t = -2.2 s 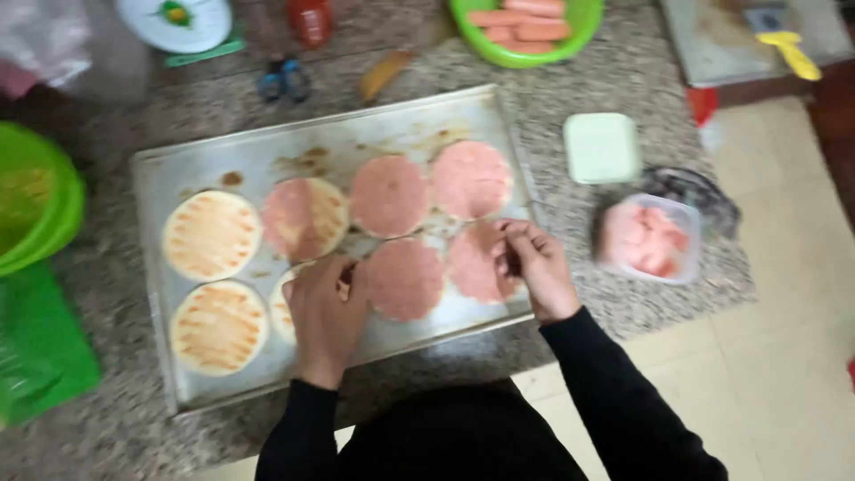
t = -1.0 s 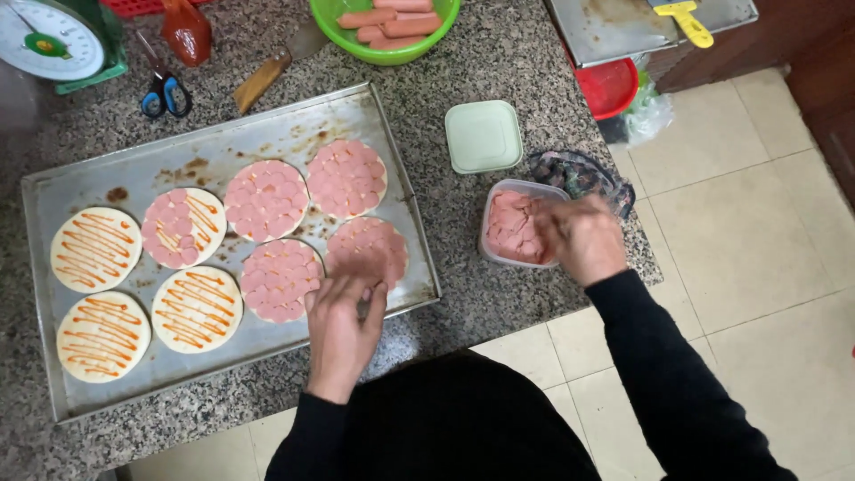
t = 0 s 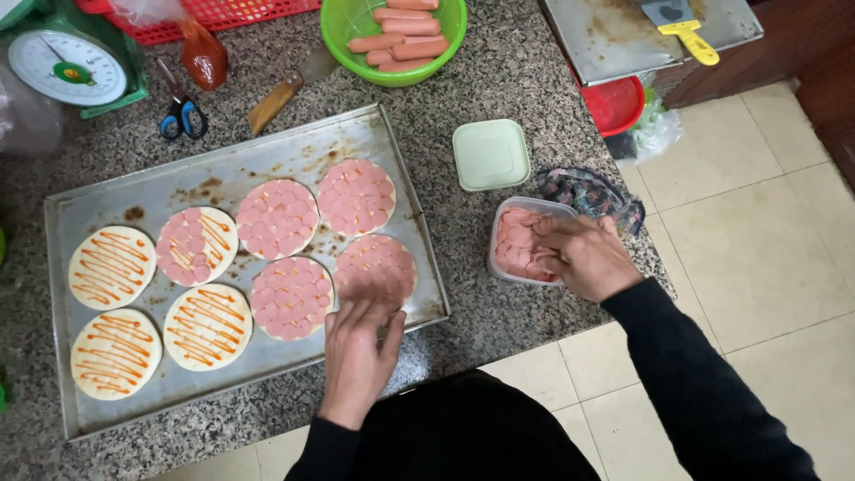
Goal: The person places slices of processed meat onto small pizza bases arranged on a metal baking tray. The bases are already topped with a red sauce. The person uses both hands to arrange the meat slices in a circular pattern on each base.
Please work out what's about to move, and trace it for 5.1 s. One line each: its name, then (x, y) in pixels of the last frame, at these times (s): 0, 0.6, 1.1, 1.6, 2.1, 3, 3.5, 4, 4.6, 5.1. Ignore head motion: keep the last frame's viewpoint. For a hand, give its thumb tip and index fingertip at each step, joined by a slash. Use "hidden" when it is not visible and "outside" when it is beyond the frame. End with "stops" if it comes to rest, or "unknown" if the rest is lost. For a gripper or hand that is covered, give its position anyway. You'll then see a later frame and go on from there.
handful of pink sausage slices: (548, 237) (558, 229) (565, 220) (369, 283) (232, 323) (204, 296) (220, 278) (216, 273) (224, 283) (217, 270)
left hand: (400, 316)/(399, 312) (397, 316)/(396, 312) (399, 317)/(391, 319) (331, 296)/(334, 287) (210, 328)/(209, 315) (159, 285)/(159, 289) (175, 258)/(176, 264) (171, 263)/(162, 271) (173, 275)/(166, 276) (150, 248)/(151, 249)
right hand: (541, 264)/(540, 255) (551, 235)/(549, 234) (566, 212)/(556, 200) (367, 264)/(363, 255) (209, 302)/(211, 297) (189, 283)/(194, 283) (212, 263)/(212, 258) (211, 256)/(213, 256) (210, 254)/(216, 262) (207, 264)/(211, 256)

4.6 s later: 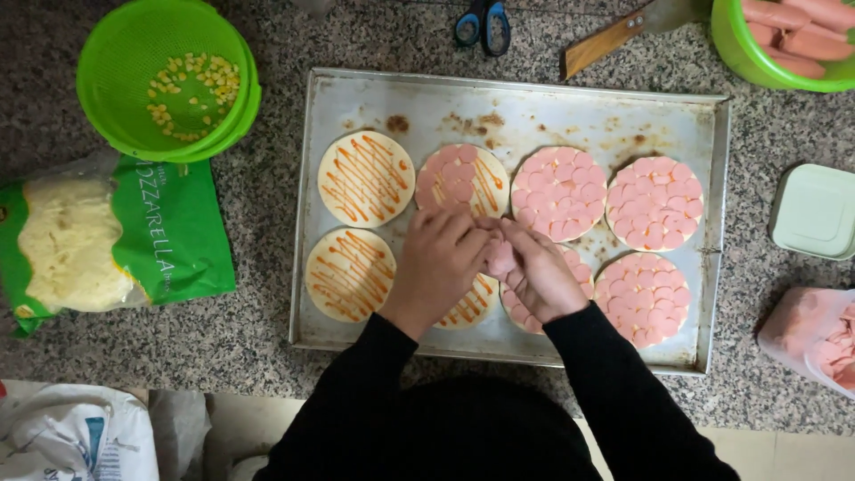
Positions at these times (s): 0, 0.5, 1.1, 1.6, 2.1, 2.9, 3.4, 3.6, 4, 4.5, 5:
handful of pink sausage slices: (498, 254) (498, 238) (498, 237) (494, 244) (489, 239) (503, 248) (499, 247) (486, 238) (484, 247) (486, 246) (494, 242)
left hand: (492, 245)/(482, 242) (435, 186)/(428, 184) (442, 175)/(428, 181) (484, 231)/(480, 219) (480, 221)/(472, 219) (462, 213)/(449, 200) (447, 202)/(443, 204) (465, 223)/(464, 222) (467, 236)/(468, 231) (449, 217)/(440, 221) (440, 195)/(429, 198)
right hand: (503, 221)/(485, 222) (495, 230)/(488, 216) (502, 219)/(494, 216) (493, 226)/(485, 218) (497, 210)/(479, 210) (497, 232)/(489, 227) (496, 227)/(488, 219) (493, 221)/(477, 218) (485, 225)/(476, 234) (489, 223)/(480, 232) (498, 219)/(488, 228)

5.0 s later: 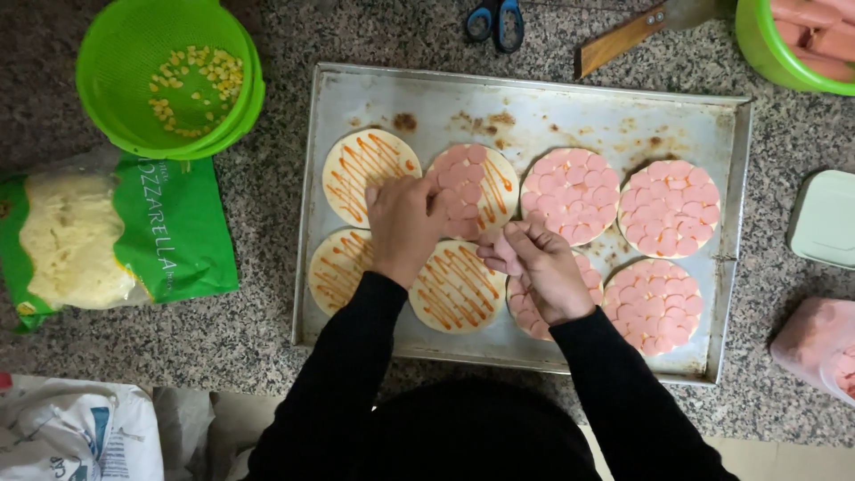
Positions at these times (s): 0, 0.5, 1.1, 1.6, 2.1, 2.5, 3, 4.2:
handful of pink sausage slices: (502, 247) (510, 248) (531, 234) (534, 228) (538, 223) (532, 230) (541, 226) (541, 231)
left hand: (447, 197)/(436, 200) (500, 230)/(494, 224) (495, 162)/(489, 160) (495, 155)/(481, 163) (498, 160)/(484, 172) (521, 216)/(516, 214) (503, 172)/(495, 181) (531, 212)/(538, 202)
right hand: (507, 224)/(496, 232) (519, 222)/(507, 228) (534, 214)/(525, 209) (536, 218)/(527, 213) (543, 211)/(532, 203) (536, 215)/(527, 217) (547, 216)/(540, 208) (546, 213)/(533, 215)

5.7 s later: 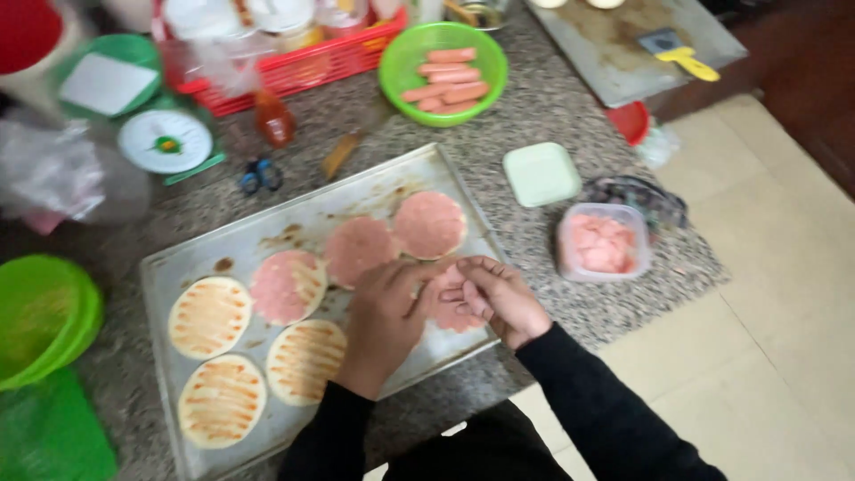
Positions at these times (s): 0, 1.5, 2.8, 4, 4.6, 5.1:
handful of pink sausage slices: (464, 287) (769, 281) (349, 301) (348, 283) (342, 301) (347, 298)
left hand: (441, 281)/(442, 270) (673, 251)/(667, 251) (321, 301)/(322, 302) (301, 262)/(295, 276) (289, 295)/(287, 299) (308, 283)/(300, 292)
right hand: (459, 266)/(451, 273) (778, 263)/(767, 268) (336, 292)/(340, 291) (342, 270)/(341, 273) (329, 288)/(323, 289) (338, 290)/(332, 281)

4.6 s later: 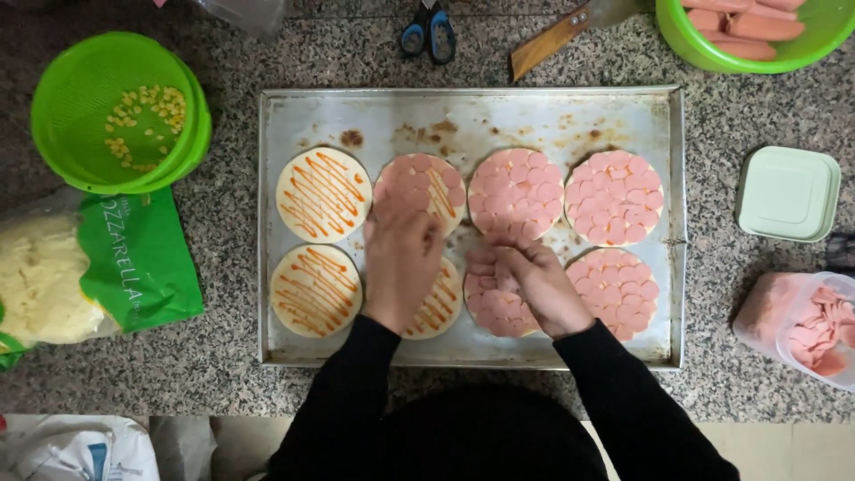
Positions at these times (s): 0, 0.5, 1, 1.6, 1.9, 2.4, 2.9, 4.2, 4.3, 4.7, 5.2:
handful of pink sausage slices: (500, 267) (506, 265) (506, 267) (493, 281) (479, 282) (478, 282) (488, 273) (479, 272) (476, 272) (479, 271) (485, 272)
left hand: (441, 230)/(435, 233) (454, 215)/(441, 221) (461, 216)/(448, 223) (465, 269)/(477, 263) (466, 275)/(460, 267) (467, 265)/(457, 270) (434, 233)/(423, 237) (473, 252)/(465, 246) (466, 252)/(462, 249) (430, 230)/(425, 228) (436, 228)/(422, 231)
right hand: (494, 249)/(479, 238) (502, 253)/(492, 233) (507, 242)/(494, 236) (482, 261)/(472, 252) (468, 268)/(463, 255) (466, 273)/(460, 257) (480, 261)/(475, 251) (469, 259)/(464, 253) (464, 261)/(459, 255) (476, 252)/(465, 251) (483, 250)/(469, 250)

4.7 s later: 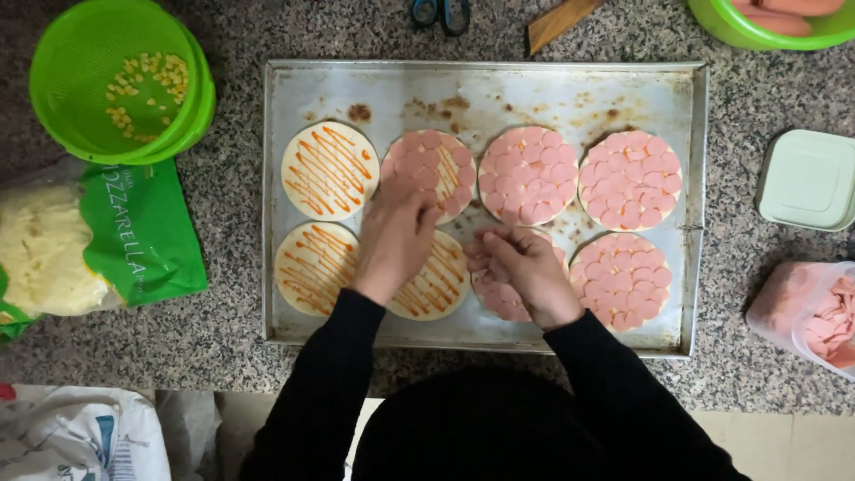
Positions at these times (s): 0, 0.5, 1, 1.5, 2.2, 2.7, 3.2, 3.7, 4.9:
handful of pink sausage slices: (489, 255) (494, 256) (508, 259) (501, 252) (487, 248) (494, 241) (501, 223) stops
left hand: (440, 211)/(434, 210) (446, 210)/(431, 213) (433, 210)/(424, 214) (498, 258)/(493, 247) (486, 242)/(482, 234) (462, 207)/(455, 214) (454, 159)/(444, 162) (453, 151)/(439, 157) (451, 164)/(437, 176)
right hand: (486, 235)/(475, 234) (493, 233)/(479, 233) (522, 209)/(486, 221) (521, 214)/(481, 205) (487, 239)/(477, 229) (496, 224)/(490, 220) (499, 210)/(494, 211) stops

